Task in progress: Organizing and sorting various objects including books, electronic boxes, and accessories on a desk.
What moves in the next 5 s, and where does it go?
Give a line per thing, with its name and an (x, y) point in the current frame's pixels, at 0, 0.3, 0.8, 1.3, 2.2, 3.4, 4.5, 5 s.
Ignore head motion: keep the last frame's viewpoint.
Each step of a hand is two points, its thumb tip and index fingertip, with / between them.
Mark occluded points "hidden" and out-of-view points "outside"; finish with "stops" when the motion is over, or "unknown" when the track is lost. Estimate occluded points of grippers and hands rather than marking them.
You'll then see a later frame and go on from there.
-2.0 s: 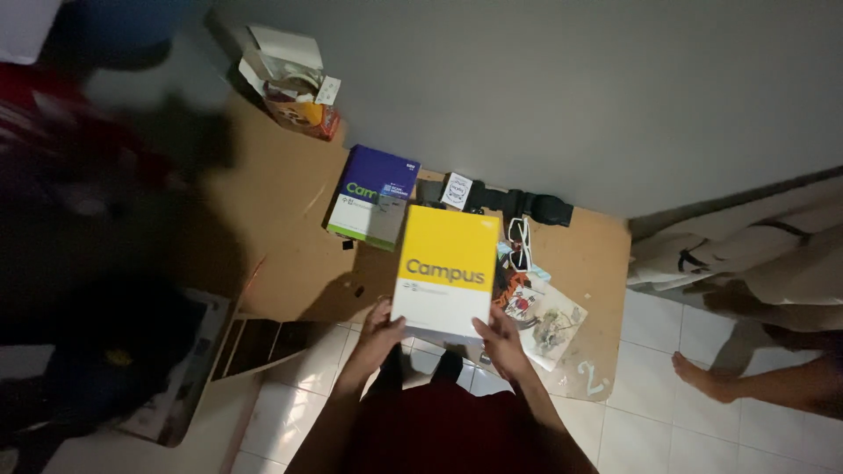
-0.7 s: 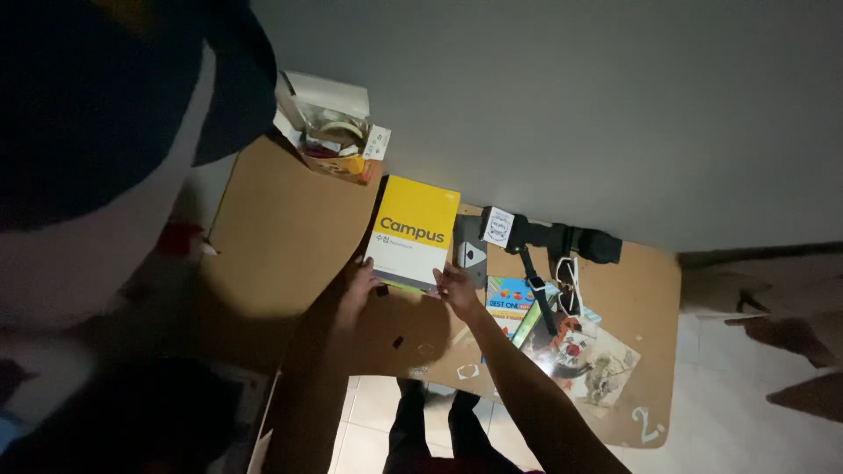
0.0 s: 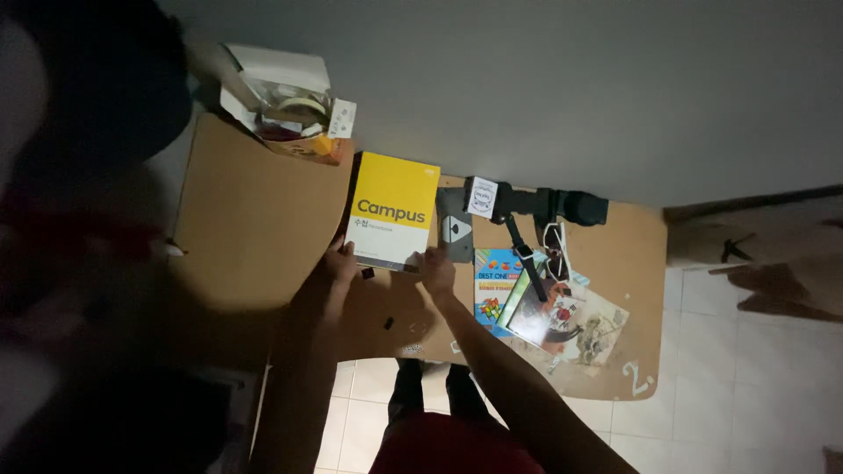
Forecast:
brown illustrated Korea notebook: (569, 319) (569, 319) (569, 319) (571, 324) (612, 347) (453, 296) (390, 218) (394, 215)
left hand: (351, 239)/(342, 232) (351, 240)/(349, 232) (355, 266)/(345, 265) (520, 330)/(519, 323) (572, 326)/(562, 304) (420, 309)/(418, 295) (353, 262)/(341, 252) (352, 257)/(350, 249)
right hand: (418, 253)/(425, 255) (414, 258)/(412, 259) (441, 306)/(438, 292) (603, 362)/(606, 366) (671, 378)/(668, 373) (488, 348)/(493, 317) (420, 269)/(424, 264) (426, 263)/(430, 264)

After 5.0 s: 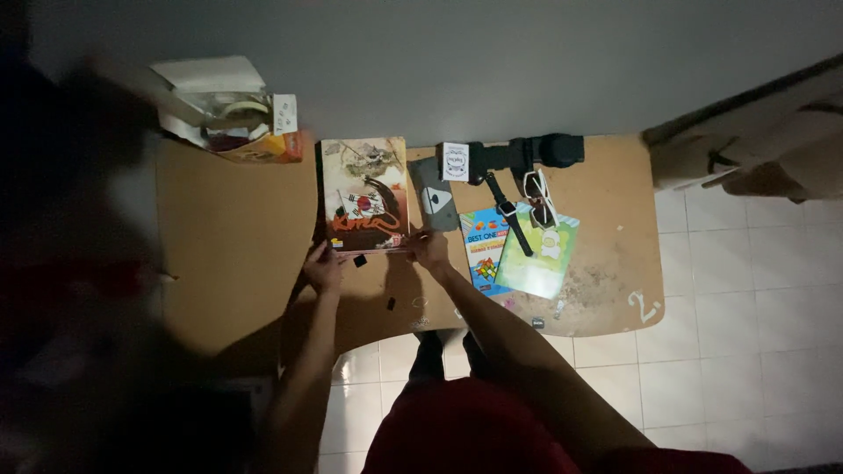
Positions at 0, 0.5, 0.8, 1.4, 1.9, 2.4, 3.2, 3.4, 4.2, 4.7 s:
gray bear-face pencil case: (435, 196) (435, 196) (430, 196) (439, 237) (370, 196) (370, 189) stops
green cartoon notebook: (537, 254) (537, 254) (537, 254) (537, 254) (537, 254) (537, 254) (522, 253) (513, 260) (591, 283) (612, 256)
blue Best One book: (489, 252) (489, 252) (489, 252) (489, 252) (489, 252) (489, 252) (484, 230) (473, 236) (585, 283) hidden
left hand: (334, 245)/(330, 238) (331, 249)/(323, 243) (436, 243)/(431, 231) (440, 250)/(434, 243) (370, 216)/(364, 207) (405, 254)/(414, 257) (486, 259)/(472, 256) (483, 260)/(473, 253) (523, 277)/(521, 277) (549, 260)/(547, 257)
right hand: (407, 235)/(411, 235) (412, 242)/(417, 245) (439, 228)/(444, 231) (448, 245)/(444, 252) (382, 216)/(376, 201) (462, 243)/(458, 241) (538, 258)/(548, 244) (514, 269)/(535, 248) (596, 287)/(599, 277) (611, 270)/(609, 270)

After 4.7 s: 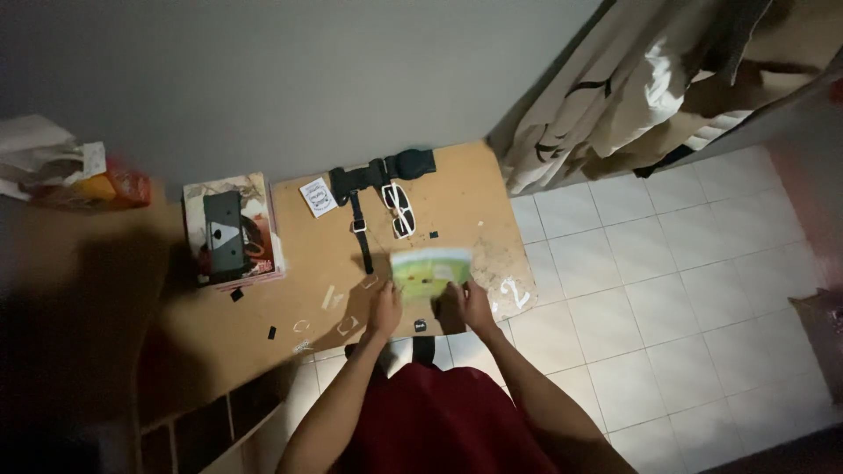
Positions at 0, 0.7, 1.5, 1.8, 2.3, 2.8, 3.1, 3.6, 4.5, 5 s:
green cartoon notebook: (429, 274) (500, 189) (492, 172) (488, 171) (488, 162) stops
smartwatch with black strap: (358, 226) (358, 226) (358, 226) (358, 226) (358, 226) (378, 233) (371, 245) (366, 257) stops
white-framed sunglasses: (398, 211) (398, 211) (398, 211) (398, 211) (398, 211) (420, 219) (420, 223) (412, 254) (417, 248) (417, 248)
black round strapped gadget: (412, 163) (412, 163) (412, 163) (412, 163) (412, 163) (412, 163) (412, 163) (412, 163) (430, 158) (428, 153)
left hand: (399, 287)/(399, 284) (478, 220)/(472, 213) (472, 211)/(478, 219) (471, 212)/(473, 223) (471, 222)/(458, 219) (391, 238)/(381, 210) (386, 251)/(378, 235) (390, 262)/(377, 238) (384, 196)/(378, 174) (353, 196)/(320, 181)
right hand: (453, 284)/(456, 284) (527, 211)/(525, 205) (521, 194)/(520, 176) (523, 195)/(522, 182) (524, 204)/(531, 199) (419, 217)/(422, 210) (427, 209)/(419, 211) (413, 228)/(415, 213) (427, 167)/(445, 139) (404, 188)/(400, 166)

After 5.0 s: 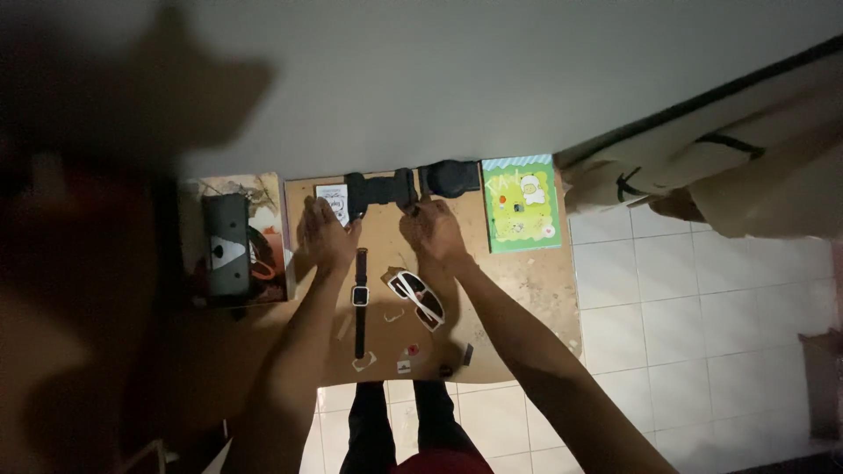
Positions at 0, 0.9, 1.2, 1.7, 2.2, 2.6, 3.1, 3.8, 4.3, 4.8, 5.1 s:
smartwatch with black strap: (360, 296) (360, 296) (360, 296) (360, 296) (360, 296) (360, 296) (371, 297) (347, 331) (153, 315) (80, 282) (79, 276)
small white printed box: (332, 205) (361, 239) (356, 270) (343, 254) (335, 192) (338, 194) (319, 181) stops
left hand: (355, 220)/(318, 198) (349, 263)/(324, 209) (339, 295)/(332, 282) (334, 267)/(334, 256) (320, 194)/(316, 191) (326, 200)/(321, 192) (365, 302)/(362, 301) (350, 333)/(351, 330) (161, 366)/(157, 359) (108, 324)/(102, 324) (96, 321)/(89, 318)
right hand: (418, 227)/(417, 202) (381, 226)/(376, 234) (369, 287)/(360, 276) (357, 265)/(356, 247) (353, 211)/(348, 188) (354, 212)/(348, 193) (368, 308)/(376, 298) (361, 316)/(353, 316) (165, 277)/(170, 282) (60, 272)/(53, 275) (85, 271)/(85, 267)

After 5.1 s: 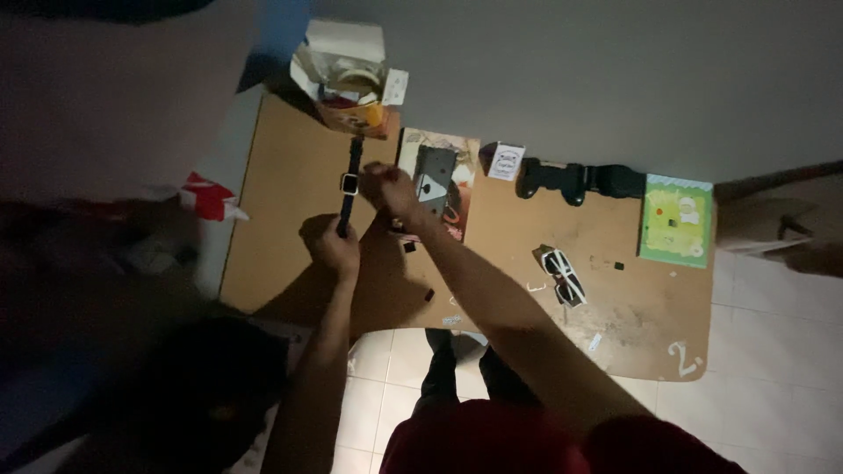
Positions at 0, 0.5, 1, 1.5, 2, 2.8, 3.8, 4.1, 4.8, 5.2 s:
white-framed sunglasses: (562, 278) (554, 280) (562, 276) (525, 266) (487, 258) (372, 174) (378, 167) (399, 176) stops
left hand: (347, 222)/(342, 219) (346, 223)/(344, 222) (346, 221)/(343, 228) (510, 282)/(507, 277) (483, 290)/(480, 289) (367, 202)/(357, 202) (364, 196)/(354, 182) (388, 235)/(388, 230) (483, 318)/(474, 324) (534, 259)/(515, 269)
right hand: (370, 178)/(367, 176) (570, 303)/(572, 298) (578, 286)/(586, 284) (543, 282)/(534, 288) (518, 255)/(500, 243) (389, 199)/(387, 176) (398, 205)/(393, 185) (434, 233)/(434, 237) (562, 334)/(556, 342) (642, 294)/(641, 313)

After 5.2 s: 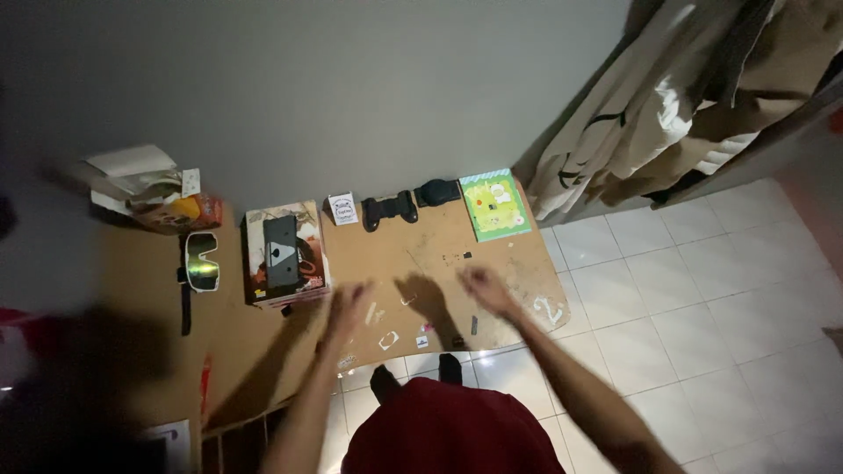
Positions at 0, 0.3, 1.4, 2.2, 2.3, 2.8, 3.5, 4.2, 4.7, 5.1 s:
left hand: (371, 285)/(366, 300) (366, 197)/(306, 180) (384, 362)/(343, 296) (378, 367)/(328, 292) (379, 368)/(331, 293) (390, 367)/(336, 303) (388, 371)/(337, 296) (384, 368)/(328, 291) (396, 331)/(389, 310) (380, 390)/(382, 356)
right hand: (460, 273)/(470, 288) (484, 176)/(518, 162) (481, 342)/(484, 277) (472, 339)/(489, 270) (472, 340)/(488, 271) (471, 345)/(492, 272) (476, 339)/(488, 272) (469, 340)/(484, 273) (467, 271)/(469, 263) (479, 258)/(490, 226)

